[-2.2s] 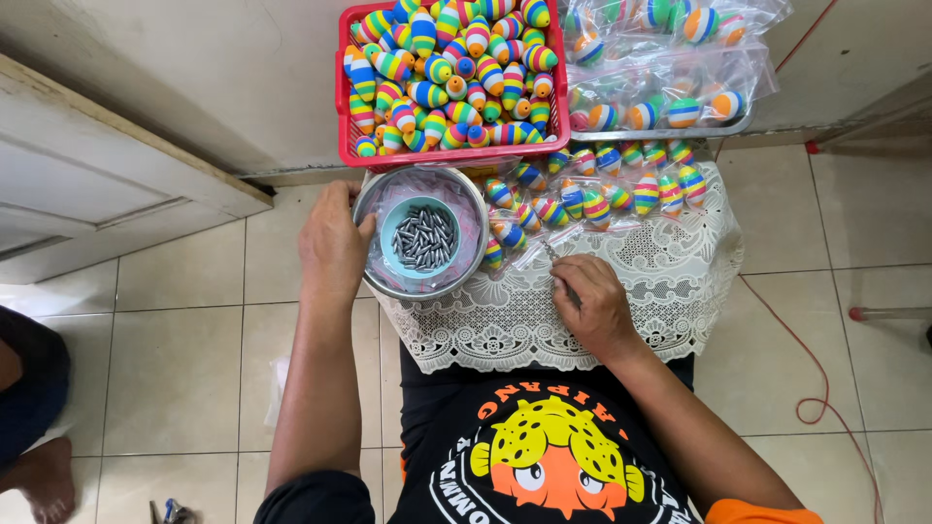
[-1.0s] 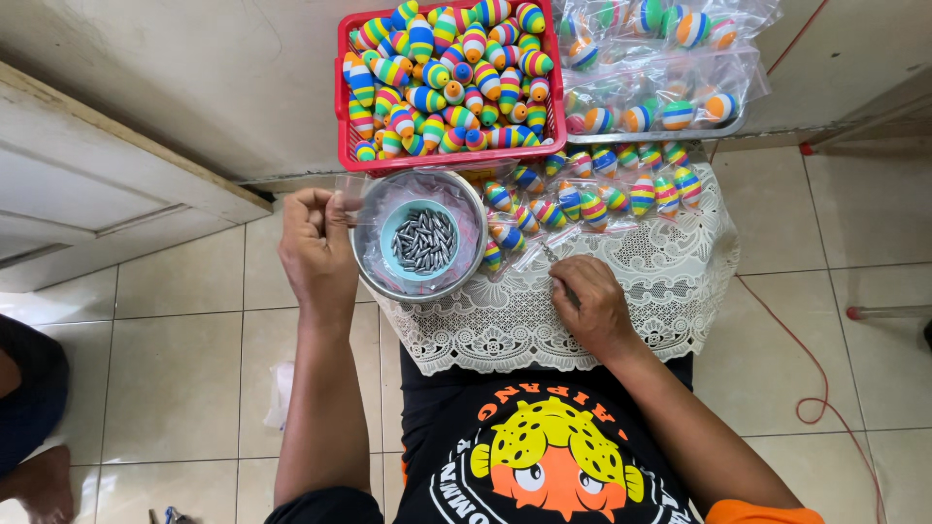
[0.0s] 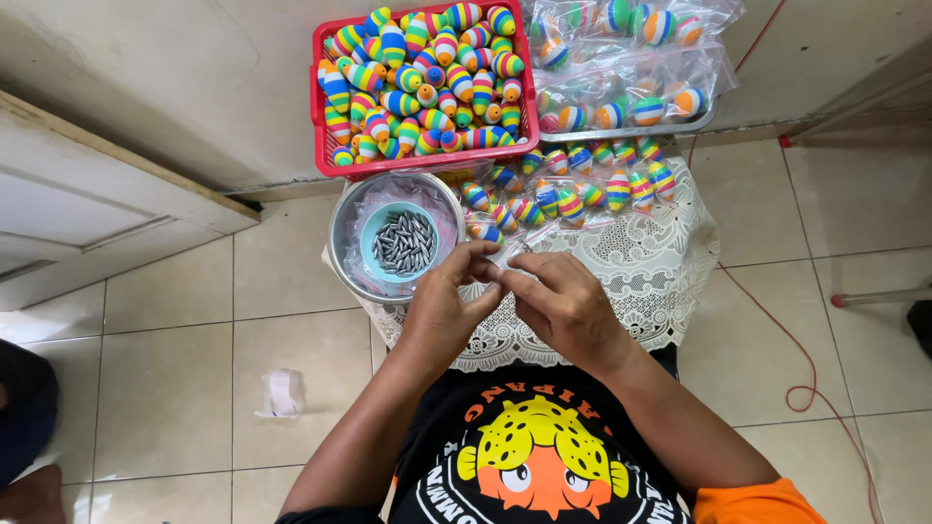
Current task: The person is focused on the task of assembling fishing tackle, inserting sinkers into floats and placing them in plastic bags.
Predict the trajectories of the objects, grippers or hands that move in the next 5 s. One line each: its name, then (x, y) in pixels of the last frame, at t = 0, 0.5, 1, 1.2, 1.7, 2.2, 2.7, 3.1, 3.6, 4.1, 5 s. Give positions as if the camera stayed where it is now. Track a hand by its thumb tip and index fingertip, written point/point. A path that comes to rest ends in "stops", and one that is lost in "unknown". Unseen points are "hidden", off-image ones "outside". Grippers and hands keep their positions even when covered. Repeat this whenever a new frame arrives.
small clear zip bag: (497, 262) (505, 271) (501, 273) (502, 277) (510, 278) (511, 276) (509, 285) (513, 291) (529, 293) (529, 286) (521, 274)
left hand: (505, 287)/(500, 249) (512, 273)/(515, 271) (504, 276)/(512, 263) (508, 283)/(517, 270) (511, 293)/(519, 278) (505, 277)/(513, 269) (504, 274)/(519, 267) (511, 293)/(516, 280) (519, 289)/(520, 285) (513, 278)/(519, 282) (488, 257)/(502, 262)
right hand: (519, 284)/(497, 278) (527, 273)/(521, 267) (518, 288)/(512, 274) (512, 283)/(507, 262) (528, 270)/(518, 281) (534, 282)/(530, 267) (508, 298)/(511, 287) (524, 290)/(517, 292) (549, 288)/(540, 296) (548, 287)/(535, 289) (562, 275)/(545, 279)

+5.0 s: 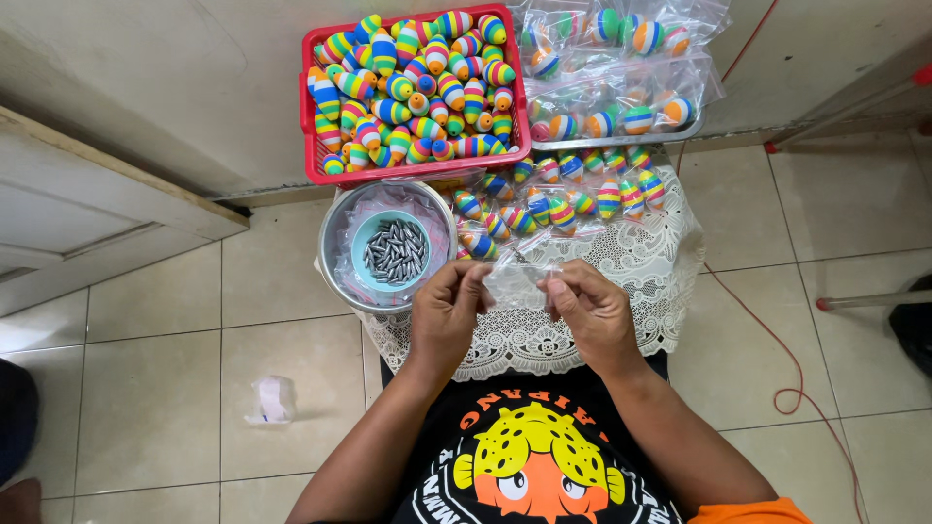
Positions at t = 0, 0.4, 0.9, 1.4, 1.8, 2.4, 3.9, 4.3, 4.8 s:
small clear zip bag: (515, 284) (520, 288) (516, 292) (505, 290) (502, 295) (492, 290) (463, 285) (446, 292) (444, 291)
left hand: (482, 267)/(496, 272) (541, 316)/(530, 260) (535, 316)/(528, 268) (520, 307)/(512, 265) (521, 312)/(510, 265) (507, 307)/(498, 264) (486, 301)/(467, 261) (476, 308)/(459, 268) (473, 305)/(459, 267)
right hand: (556, 285)/(539, 289) (538, 290)/(521, 294) (522, 300)/(512, 292) (527, 297)/(518, 300) (516, 296)/(514, 303) (507, 309)/(498, 307) (499, 171)/(495, 158) (347, 125)/(324, 81) (329, 115)/(310, 98)

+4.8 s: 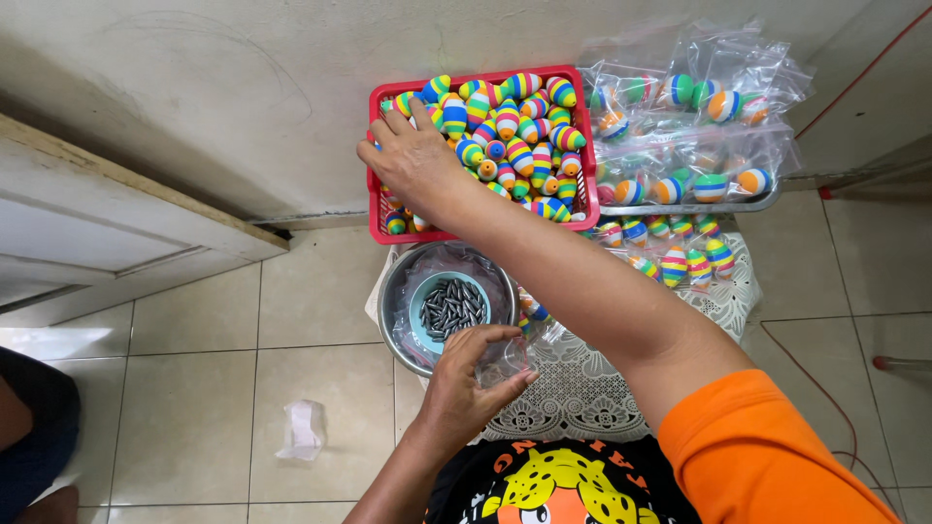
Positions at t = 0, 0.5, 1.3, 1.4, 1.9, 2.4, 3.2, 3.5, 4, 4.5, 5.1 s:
small clear zip bag: (504, 360) (501, 355) (548, 318) (549, 322) (569, 324) (581, 323) (572, 323) (580, 333) stops
striped fishing float: hidden hidden (575, 297) (573, 300) (580, 320) (579, 325) (553, 324) (565, 340) (566, 352) (571, 350) (573, 349)
left hand: (535, 377)/(520, 336) (529, 374)/(512, 330) (588, 327)/(569, 274) (592, 329)/(578, 277) (599, 332)/(598, 291) (602, 329)/(611, 296) (585, 335)/(569, 299) (588, 348)/(579, 316) (584, 339)/(579, 338) (578, 335)/(578, 335) (585, 331)/(585, 326)
right hand: (390, 166)/(373, 151) (402, 157)/(378, 145) (590, 311)/(601, 282) (596, 311)/(599, 284) (593, 339)/(601, 304) (594, 328)/(593, 311) (597, 345)/(584, 340) (612, 341)/(601, 344) (593, 353)/(604, 360) (601, 343)/(606, 345) (591, 338)/(593, 334)

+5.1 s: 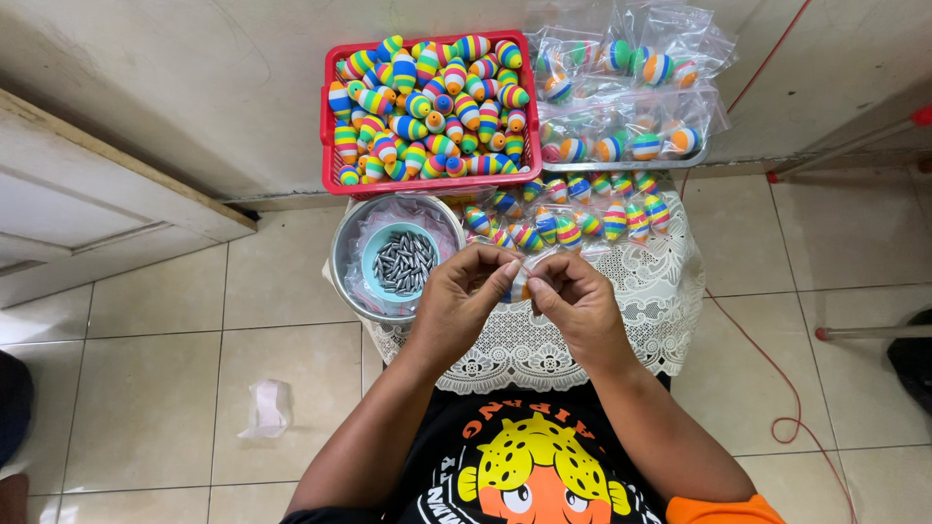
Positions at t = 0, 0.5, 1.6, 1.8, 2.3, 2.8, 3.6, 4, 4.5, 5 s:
small clear zip bag: (518, 281) (517, 287) (513, 286) (513, 286) (478, 268) (523, 351) (526, 233) (506, 218) stops
striped fishing float: (511, 290) (502, 296) (499, 296) (500, 294) (473, 276) (522, 357) (524, 227) (503, 214) stops
left hand: (519, 268)/(521, 266) (526, 269)/(525, 271) (520, 273)/(520, 277) (511, 268)/(511, 272) (467, 251)/(472, 256) (530, 337)/(528, 339) (509, 327)/(509, 314) (504, 318)/(498, 299) (504, 318)/(500, 302) (482, 310)/(487, 306)
right hand: (529, 281)/(531, 278) (524, 279)/(521, 276) (527, 284)/(525, 286) (525, 289)/(526, 293) (528, 303)/(526, 304) (528, 345)/(525, 346) (543, 248)/(544, 245) (505, 242)/(505, 234) (526, 269)/(520, 254) (523, 317)/(517, 308)

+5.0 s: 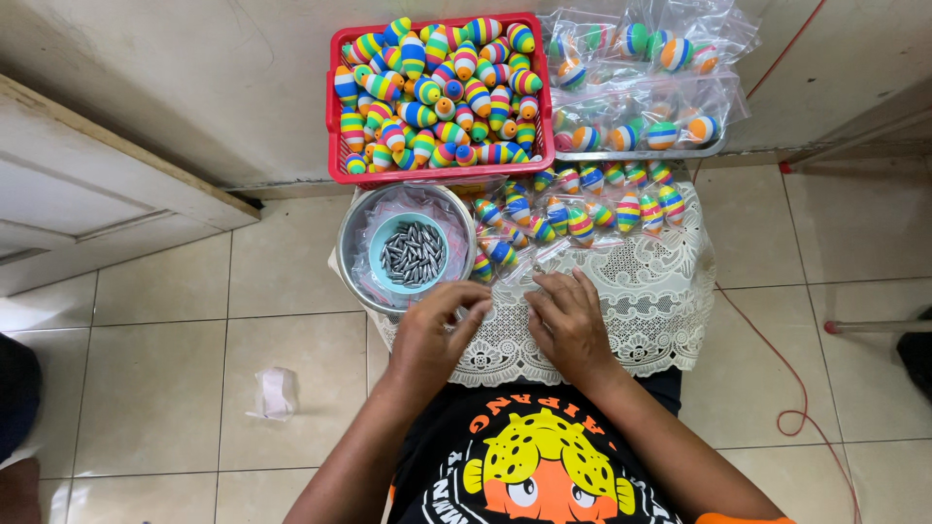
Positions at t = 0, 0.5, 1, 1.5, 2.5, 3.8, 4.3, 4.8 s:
small clear zip bag: hidden hidden hidden hidden (374, 201) (499, 252) (506, 272) (504, 283)
left hand: (491, 301)/(495, 298) (360, 219)/(362, 213) (390, 205)/(384, 204) (389, 206)/(380, 203) (374, 192)/(369, 203) (502, 273)/(487, 256) (510, 277)/(494, 282) (516, 279)/(501, 297)
right hand: (531, 309)/(524, 300) (529, 311)/(524, 300) (528, 311)/(524, 300) (527, 310)/(524, 300) (526, 309)/(523, 301) (498, 301)/(506, 282) (498, 308)/(507, 288) (506, 305)/(503, 298)

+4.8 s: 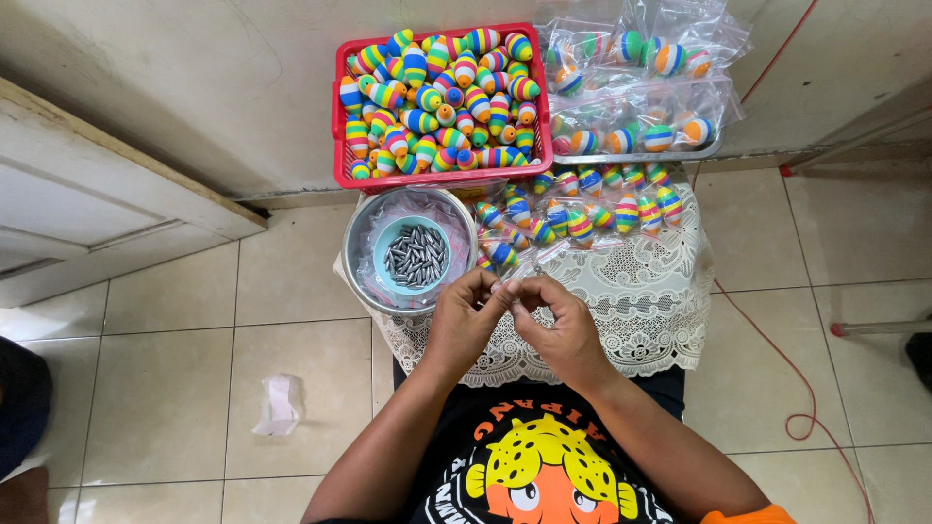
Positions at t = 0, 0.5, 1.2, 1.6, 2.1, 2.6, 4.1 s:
small clear zip bag: (508, 284) (510, 281) (520, 290) (522, 289) (508, 284) (531, 296) (530, 304)
left hand: (520, 279)/(505, 298) (509, 276)/(493, 273) (515, 280)/(504, 287) (505, 277)/(495, 279) (502, 281)/(488, 242) (543, 325)/(543, 274) (526, 304)/(550, 282)
right hand: (510, 304)/(507, 298) (529, 290)/(527, 270) (533, 294)/(528, 284) (559, 269)/(536, 279) (530, 286)/(533, 297) (530, 292)/(548, 321) (544, 316)/(541, 314)

